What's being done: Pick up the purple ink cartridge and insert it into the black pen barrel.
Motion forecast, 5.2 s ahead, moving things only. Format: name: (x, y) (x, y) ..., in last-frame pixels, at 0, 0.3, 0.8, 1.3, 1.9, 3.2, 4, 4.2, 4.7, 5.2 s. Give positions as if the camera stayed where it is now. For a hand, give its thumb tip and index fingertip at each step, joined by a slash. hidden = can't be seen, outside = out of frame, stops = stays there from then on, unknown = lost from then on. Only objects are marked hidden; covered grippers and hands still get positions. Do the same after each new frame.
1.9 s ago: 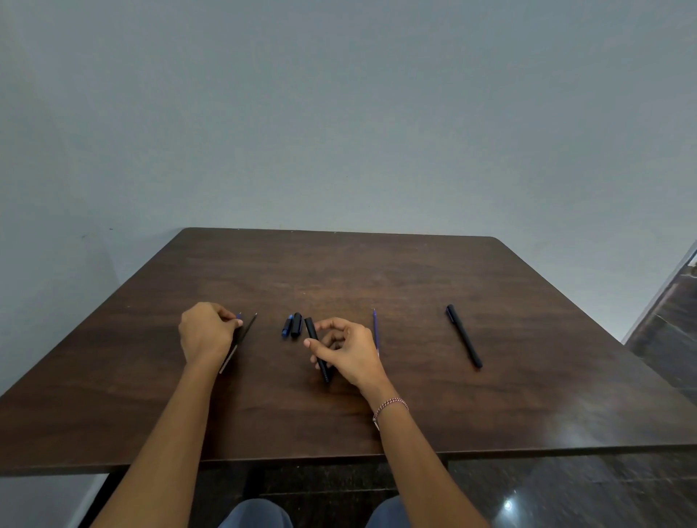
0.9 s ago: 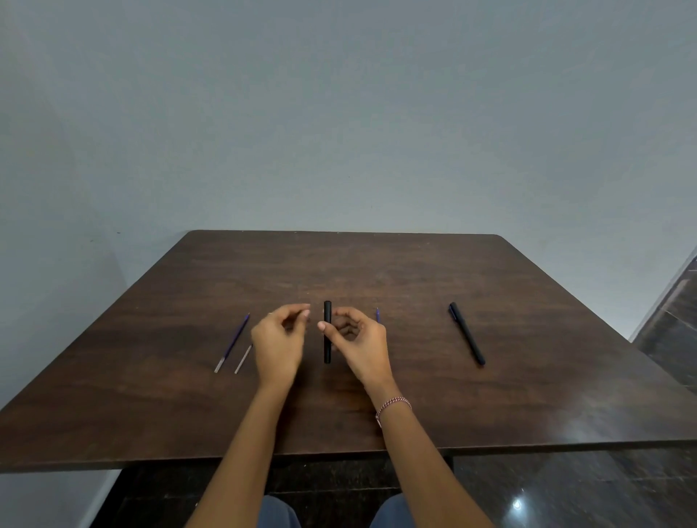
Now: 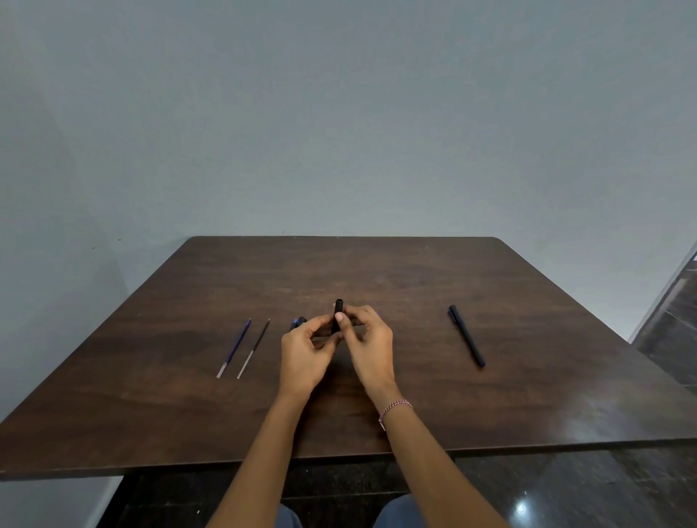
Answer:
black pen barrel: (337, 321) (334, 327) (333, 331) (331, 329) (338, 335) (342, 335) (300, 321) (285, 327) (266, 324) (267, 323)
purple ink cartridge: (376, 329) (376, 329) (375, 338) (378, 327) (397, 305) (374, 314) (303, 281) (279, 286) (226, 285) (205, 284)
left hand: (339, 335)/(337, 314) (339, 336)/(332, 318) (339, 337)/(334, 320) (337, 336)/(335, 319) (338, 344)/(342, 328) (344, 345)/(346, 328) (309, 330)/(298, 317) (296, 333)/(281, 322) (281, 329)/(266, 320) (279, 330)/(265, 319)
right hand: (340, 316)/(337, 307) (378, 303)/(373, 299) (379, 323)/(385, 321) (382, 316)/(381, 317) (401, 303)/(404, 297) (381, 302)/(374, 300) (391, 296)/(369, 311) (385, 299)/(367, 315) (336, 310)/(342, 311) (285, 311)/(306, 303)

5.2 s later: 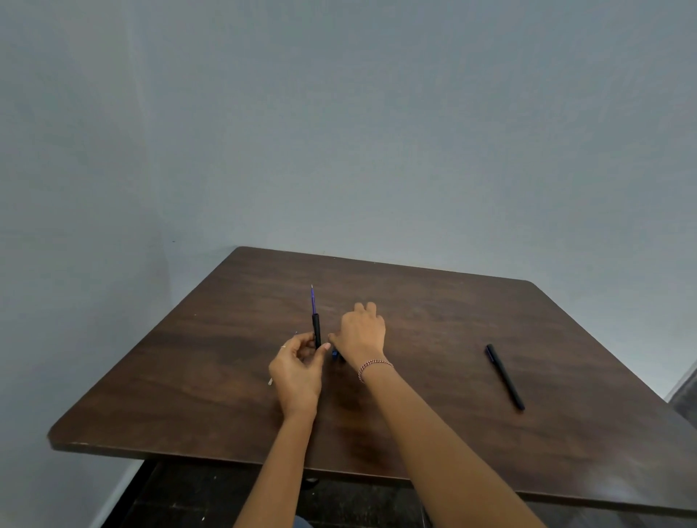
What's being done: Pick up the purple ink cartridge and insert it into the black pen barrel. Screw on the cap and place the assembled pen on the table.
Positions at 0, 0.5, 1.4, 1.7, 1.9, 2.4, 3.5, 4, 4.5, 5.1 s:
black pen barrel: (318, 339) (319, 338) (352, 352) (361, 359) (362, 360) stops
purple ink cartridge: (314, 302) (315, 301) (376, 323) (390, 338) (391, 339) (387, 344) hidden hidden hidden hidden
black and blue pen tip section: (334, 355) (335, 352) (412, 337) (430, 326) (424, 326) (409, 331) (392, 341) (394, 340) stops
left hand: (329, 347)/(317, 334) (329, 347)/(316, 334) (355, 360)/(357, 346) (361, 366)/(363, 350) (362, 366)/(364, 350) (363, 366)/(365, 348) (360, 365)/(362, 346) (362, 368)/(364, 348) (366, 370)/(367, 350) (367, 372)/(369, 350)
right hand: (331, 329)/(350, 324) (339, 333)/(352, 323) (415, 332)/(410, 337) (434, 326)/(428, 323) (430, 326)/(426, 322) (415, 329)/(411, 326) (393, 334)/(399, 344) (394, 342)/(394, 319) (395, 335)/(396, 318) (388, 341)/(396, 324)

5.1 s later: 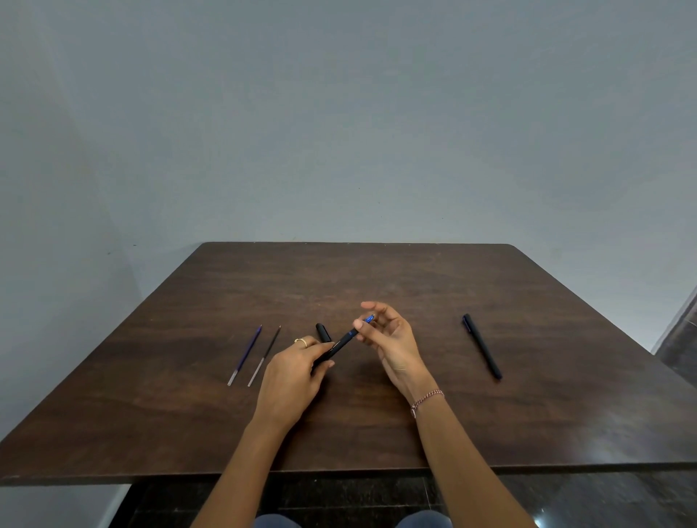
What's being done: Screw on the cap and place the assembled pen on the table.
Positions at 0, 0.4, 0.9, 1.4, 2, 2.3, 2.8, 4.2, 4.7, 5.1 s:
black pen barrel: (330, 352) (329, 351) (329, 349) (330, 349) (329, 350) (330, 351) (331, 354) (310, 338) (315, 341) (318, 343)
black and blue pen tip section: (362, 326) (360, 325) (359, 322) (358, 323) (357, 322) (359, 324) (363, 328) (314, 298) (334, 307) (338, 313)
black pen cap with blue clip: (322, 332) (322, 332) (322, 332) (322, 332) (322, 332) (322, 332) (322, 332) (333, 341) (352, 317) (363, 307)
left hand: (333, 360)/(334, 337) (332, 359)/(332, 337) (330, 359)/(331, 336) (330, 358)/(332, 337) (331, 359)/(331, 338) (333, 360)/(334, 339) (333, 362)/(335, 343) (321, 349)/(305, 333) (324, 354)/(314, 340) (322, 355)/(316, 343)
right hand: (352, 325)/(360, 306) (362, 325)/(364, 303) (368, 312)/(364, 299) (359, 322)/(360, 310) (351, 333)/(348, 308) (351, 330)/(352, 316) (349, 336)/(357, 327) (325, 342)/(331, 335) (346, 319)/(354, 300) (361, 306)/(373, 292)

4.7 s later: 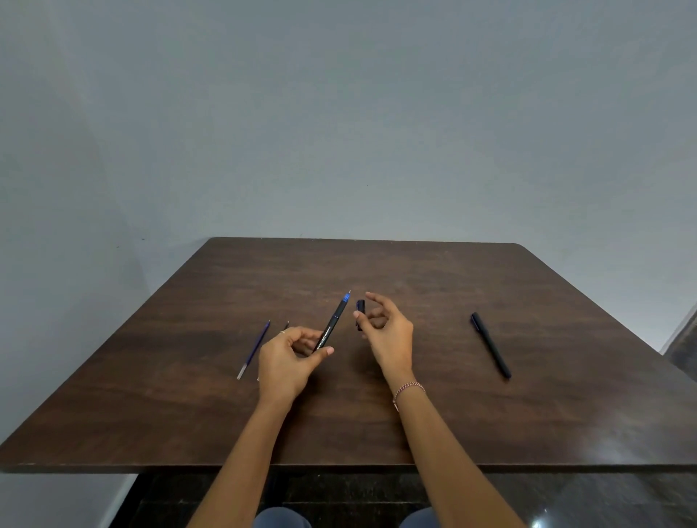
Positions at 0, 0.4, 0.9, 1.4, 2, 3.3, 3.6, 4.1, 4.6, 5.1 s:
black pen barrel: (325, 336) (327, 338) (331, 339) (329, 339) (343, 332) (348, 335) (349, 338) (349, 338) (350, 337) (359, 341)
black and blue pen tip section: (343, 303) (348, 309) (355, 314) hidden hidden hidden hidden hidden hidden hidden
black pen cap with blue clip: (360, 314) (372, 303) (380, 298) (355, 305) (374, 297) (367, 302) (363, 310) (365, 306) stops
left hand: (332, 350)/(324, 335) (331, 351)/(325, 338) (332, 352)/(328, 338) (333, 352)/(328, 338) (338, 355)/(335, 333) (341, 368)/(340, 343) (344, 369)/(342, 342) (344, 372)/(342, 344) (346, 373)/(343, 341) (359, 376)/(353, 346)
right hand: (355, 315)/(363, 296) (370, 303)/(382, 289) (380, 300)/(391, 286) (345, 313)/(358, 291) (360, 311)/(380, 285) (354, 307)/(370, 291) (367, 298)/(367, 293) (368, 299)/(369, 293) (371, 296)/(369, 292) (361, 311)/(369, 299)

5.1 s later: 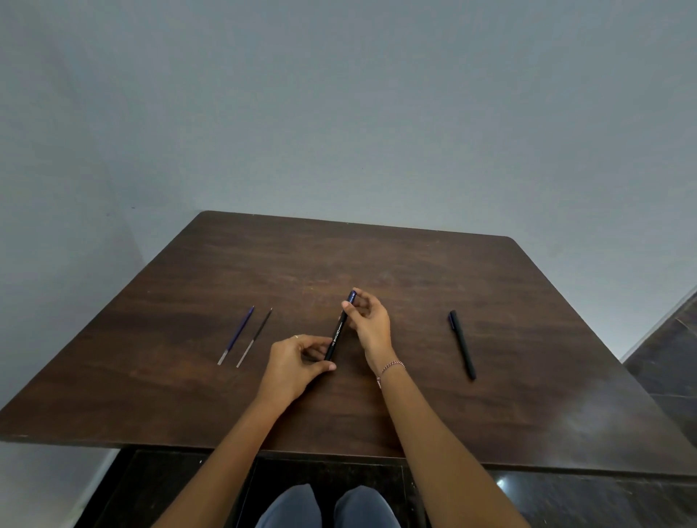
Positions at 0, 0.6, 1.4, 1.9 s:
black pen barrel: (338, 334) (436, 338) (457, 350) (454, 348)
black pen cap with blue clip: (350, 300) (436, 306) (453, 318) (447, 319)
left hand: (334, 368)/(330, 339) (447, 366)/(436, 340) (476, 375)/(464, 344) (472, 374)/(463, 346)
right hand: (342, 304)/(352, 292) (437, 288)/(437, 294) (450, 305)/(445, 308) (447, 313)/(444, 306)

